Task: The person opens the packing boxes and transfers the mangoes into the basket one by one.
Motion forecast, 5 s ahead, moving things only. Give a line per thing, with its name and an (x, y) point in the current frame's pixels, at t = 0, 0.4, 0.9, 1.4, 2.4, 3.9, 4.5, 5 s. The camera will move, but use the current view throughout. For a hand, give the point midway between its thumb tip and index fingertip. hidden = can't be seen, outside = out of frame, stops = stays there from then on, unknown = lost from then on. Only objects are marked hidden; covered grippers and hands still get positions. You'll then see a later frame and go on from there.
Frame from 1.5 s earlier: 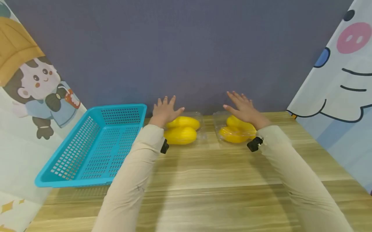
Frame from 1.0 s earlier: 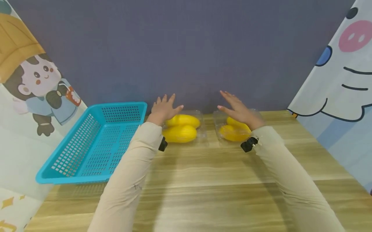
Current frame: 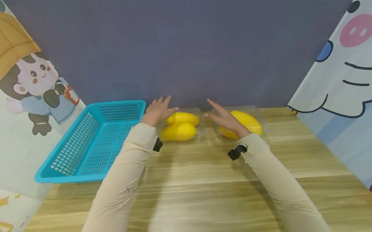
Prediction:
right hand: (208, 106) (204, 110) (202, 116) (202, 121) (201, 129) stops

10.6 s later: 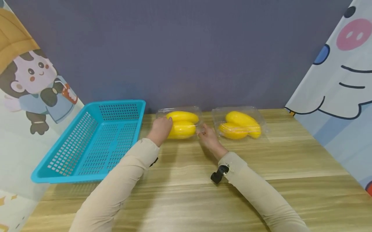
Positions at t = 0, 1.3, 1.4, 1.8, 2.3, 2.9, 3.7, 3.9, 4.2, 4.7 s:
left hand: (169, 122) (169, 126) (168, 126) (169, 128) (184, 126) (192, 127) (195, 124) (197, 122) stops

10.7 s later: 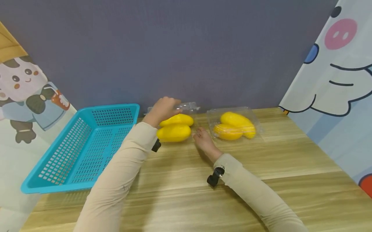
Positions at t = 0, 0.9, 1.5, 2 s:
clear plastic clamshell box: (173, 122) (172, 119) (173, 117) (173, 115)
left hand: (183, 107) (181, 94) (179, 87) (178, 86)

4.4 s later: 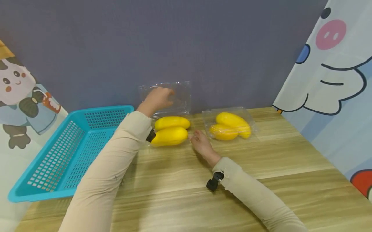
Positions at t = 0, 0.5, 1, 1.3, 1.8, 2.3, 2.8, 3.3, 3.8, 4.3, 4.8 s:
yellow mango: (170, 137) (170, 137) (170, 137) (171, 136) (172, 135) (172, 135) (171, 133) (169, 131) (167, 128) (165, 125) (159, 121)
left hand: (174, 98) (178, 118) (179, 131) (180, 132) (182, 133) (182, 133) (181, 128) (180, 125) (177, 121) (173, 117) (165, 110)

